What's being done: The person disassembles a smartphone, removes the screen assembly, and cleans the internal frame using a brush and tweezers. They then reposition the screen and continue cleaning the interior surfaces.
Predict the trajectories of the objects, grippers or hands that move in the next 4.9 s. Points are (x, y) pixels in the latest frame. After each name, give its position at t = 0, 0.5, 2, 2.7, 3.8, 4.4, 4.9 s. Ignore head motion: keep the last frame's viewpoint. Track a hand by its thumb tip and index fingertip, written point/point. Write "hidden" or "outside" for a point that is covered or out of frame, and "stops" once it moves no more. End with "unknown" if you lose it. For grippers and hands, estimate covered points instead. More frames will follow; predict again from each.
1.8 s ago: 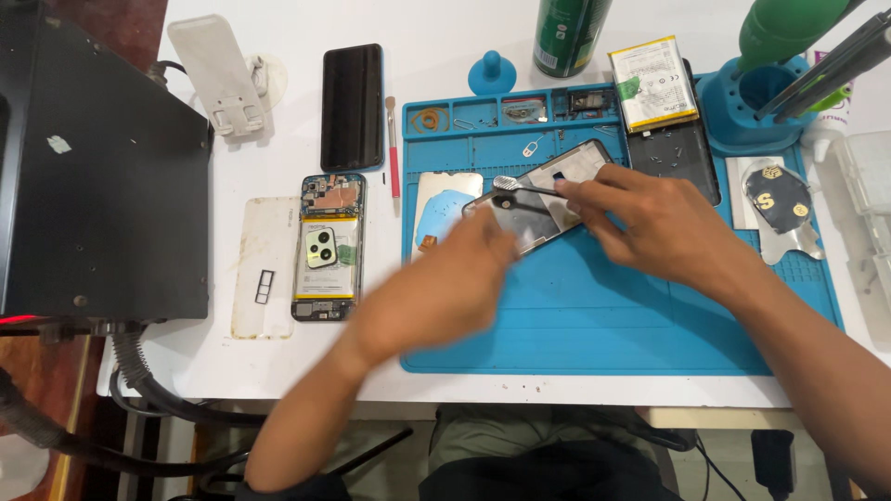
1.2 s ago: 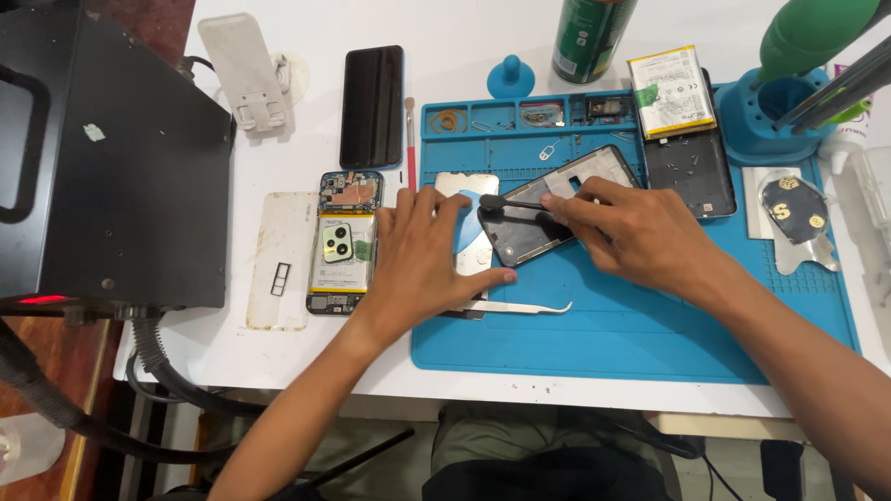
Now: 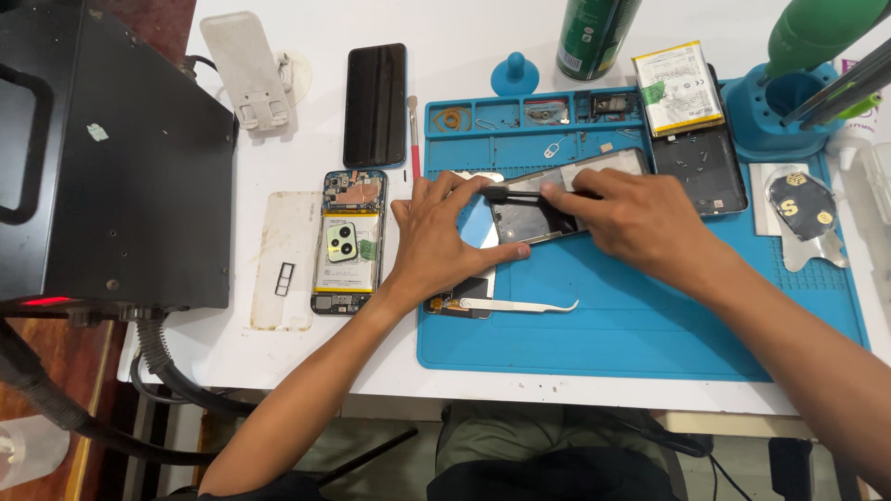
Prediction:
black and silver phone frame: (568, 200) (566, 204) (568, 203) (579, 202) (551, 206) (550, 218) (554, 225)
black cleaning brush: (540, 198) (547, 185) (549, 211) (593, 158) (635, 156) (608, 155) (610, 167)
left hand: (528, 266)/(493, 189) (527, 267)/(493, 190) (528, 266)/(492, 191) (527, 260)/(502, 169) (535, 173)/(528, 145) (538, 187)/(540, 170) (546, 194)/(543, 166)
right hand: (589, 214)/(546, 188) (601, 204)/(562, 180) (603, 231)/(555, 201) (603, 182)/(610, 141) (619, 188)/(618, 182) (620, 182)/(616, 143) (649, 184)/(619, 156)

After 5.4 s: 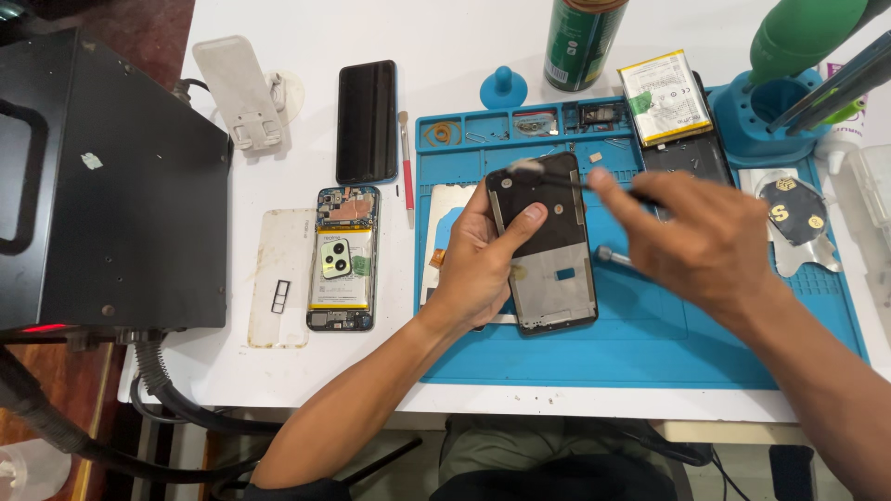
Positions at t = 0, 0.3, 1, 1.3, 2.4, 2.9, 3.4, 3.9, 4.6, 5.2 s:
black and silver phone frame: (543, 245) (558, 258) (569, 270) (571, 272) stops
black cleaning brush: (592, 184) (658, 143) (636, 151) (640, 145) (634, 141) (638, 142) (631, 159) (624, 161) (638, 156) (632, 155)
left hand: (537, 208)/(536, 179) (558, 225)/(561, 194) (575, 238)/(578, 204) (578, 242)/(583, 204) (581, 242)/(586, 207) (584, 245)/(589, 205) stops
right hand: (637, 195)/(593, 180) (617, 177)/(623, 155) (597, 189)/(597, 186) (585, 197)/(597, 190) (592, 205)/(601, 193) (601, 195)/(604, 195) (611, 188)/(613, 194) (596, 202)/(605, 198) (612, 193)/(605, 188) (600, 206)/(605, 197)

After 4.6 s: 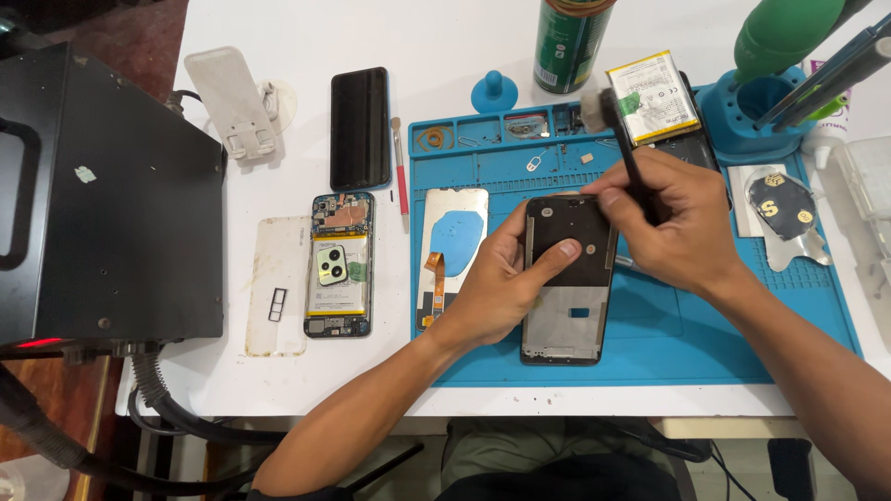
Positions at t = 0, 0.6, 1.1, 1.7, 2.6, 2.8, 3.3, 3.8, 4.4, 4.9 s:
black and silver phone frame: (568, 278) (569, 279) (570, 280) (569, 281) (570, 286) (568, 284) (561, 276) (540, 260) stops
black cleaning brush: (628, 157) (622, 157) (625, 154) (627, 169) (627, 197) (642, 196) (638, 170) (615, 184) (625, 185) (642, 181)
left hand: (575, 248)/(578, 207) (576, 251)/(579, 210) (576, 250)/(581, 209) (574, 250)/(578, 210) (579, 252)/(580, 216) (575, 251)/(577, 218) (566, 241)/(568, 212) (543, 222)/(544, 191) (552, 231)/(551, 200) (550, 229)/(551, 194)
right hand: (604, 194)/(597, 190) (592, 208)/(597, 199) (606, 199)/(601, 194) (600, 185)/(606, 197) (595, 206)/(611, 205) (610, 208)/(600, 202) (631, 188)/(619, 174) (627, 193)/(643, 179) (642, 194)/(656, 179) (664, 188)/(696, 184)

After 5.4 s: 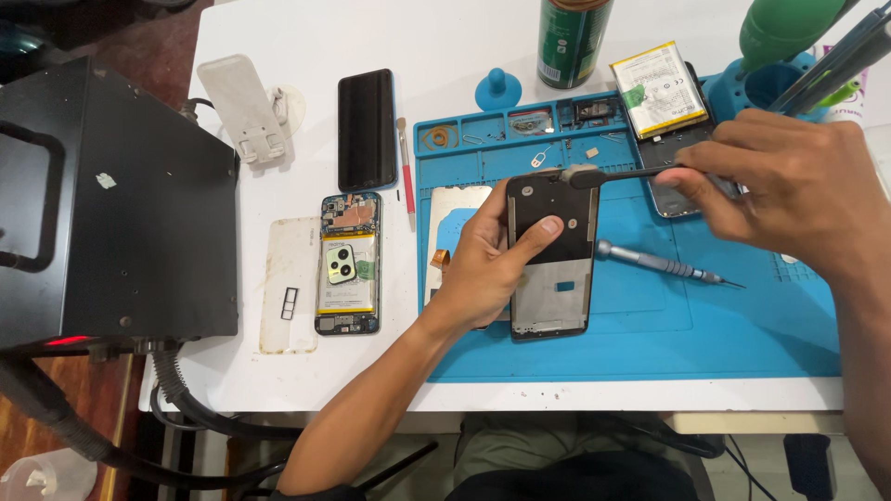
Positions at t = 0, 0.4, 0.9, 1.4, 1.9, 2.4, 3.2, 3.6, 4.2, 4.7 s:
black and silver phone frame: (553, 256) (552, 254) (562, 254) (560, 255) (555, 254) (541, 245) (556, 255) (549, 254) (515, 236) (485, 218)
black cleaning brush: (647, 171) (591, 225) (630, 178) (622, 226) (623, 245) (642, 179) (620, 175) (601, 173) (586, 184) (549, 277)
left hand: (557, 225)/(558, 193) (560, 231)/(555, 187) (570, 257)/(555, 176) (571, 261)/(559, 178) (539, 225)/(559, 177) (513, 192)/(541, 168) (457, 192)/(544, 168) (440, 196)/(552, 161) (453, 174)/(516, 154) (419, 160)/(505, 158)
right hand: (668, 180)/(700, 174) (601, 231)/(634, 223) (622, 199)/(653, 181) (610, 244)/(642, 227) (622, 251)/(640, 229) (644, 198)/(657, 185) (598, 198)/(628, 188) (588, 205)/(618, 194) (589, 211)/(619, 205) (568, 286)/(586, 270)

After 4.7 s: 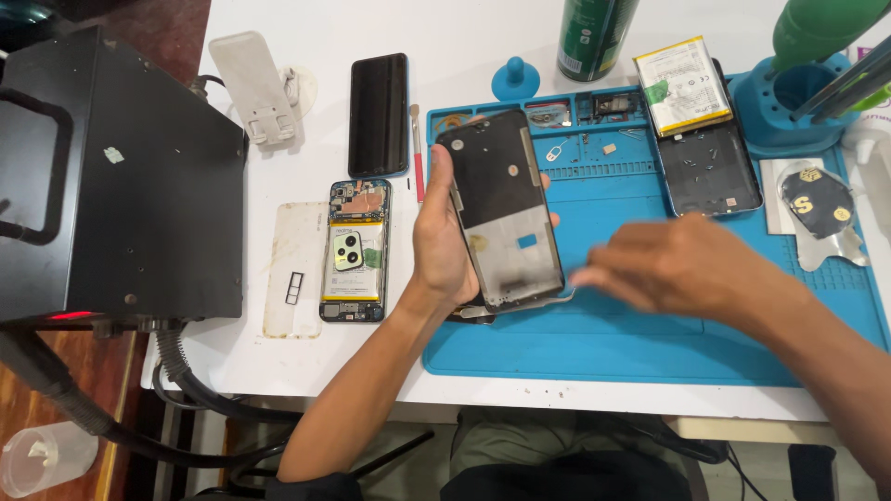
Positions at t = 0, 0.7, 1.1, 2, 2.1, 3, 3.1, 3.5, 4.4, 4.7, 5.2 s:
black and silver phone frame: (501, 212) (513, 217) (500, 208) (522, 217) (525, 214) (530, 176) (537, 184) (566, 228) (602, 274) (596, 273) (588, 266)
black cleaning brush: (574, 278) (548, 251) (772, 90) (831, 194) (832, 213) (890, 242) stops
curved silver tweezers: (536, 302) (536, 302) (536, 302) (536, 302) (536, 302) (643, 266) (660, 291) (773, 286) (885, 267) (862, 255) (815, 320)
blue and silver precision screwdriver: (684, 267) (684, 267) (684, 267) (684, 267) (684, 267) (684, 267) (655, 269) (768, 266) (830, 369) stops
left hand: (436, 149)/(525, 150) (443, 151)/(523, 145) (490, 154)/(496, 137) (522, 156)/(532, 134) (531, 153)/(538, 135) (533, 111)/(553, 95) (539, 118)/(560, 103) (606, 186)/(619, 161) (649, 275)/(656, 218) (641, 268)/(663, 224) (635, 258)/(641, 224)
right hand: (582, 286)/(601, 270) (578, 264)/(597, 247) (768, 111)/(762, 101) (803, 238)/(838, 217) (806, 241)/(845, 218) (644, 293)/(670, 246) (674, 288)/(669, 255) (799, 287)/(786, 255) (752, 197)/(756, 221) (730, 188)/(731, 217) (710, 271)/(752, 276)

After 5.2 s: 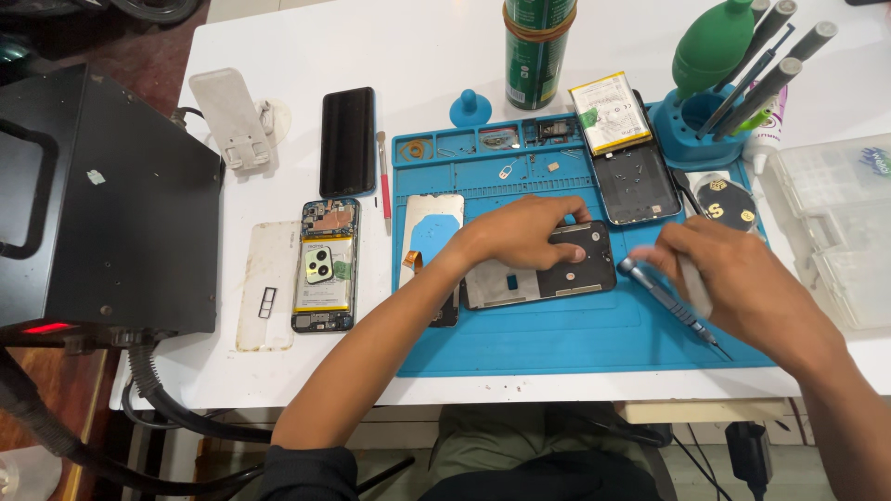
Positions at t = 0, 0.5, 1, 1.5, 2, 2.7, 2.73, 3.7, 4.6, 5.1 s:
curved silver tweezers: (693, 283) (725, 287) (590, 260) (508, 171) hidden hidden hidden hidden hidden hidden
left hand: (578, 258)/(582, 228) (581, 261)/(588, 227) (597, 236)/(575, 216) (520, 173)/(541, 172) (474, 274)/(491, 248) (476, 281)/(494, 246) (477, 280)/(494, 245) (482, 276)/(496, 241) (487, 273)/(498, 241) (490, 274)/(502, 240)
right hand: (637, 264)/(672, 266) (684, 256)/(723, 263) (603, 223)/(628, 212) (523, 250)/(549, 231) (534, 309)/(518, 221) stops

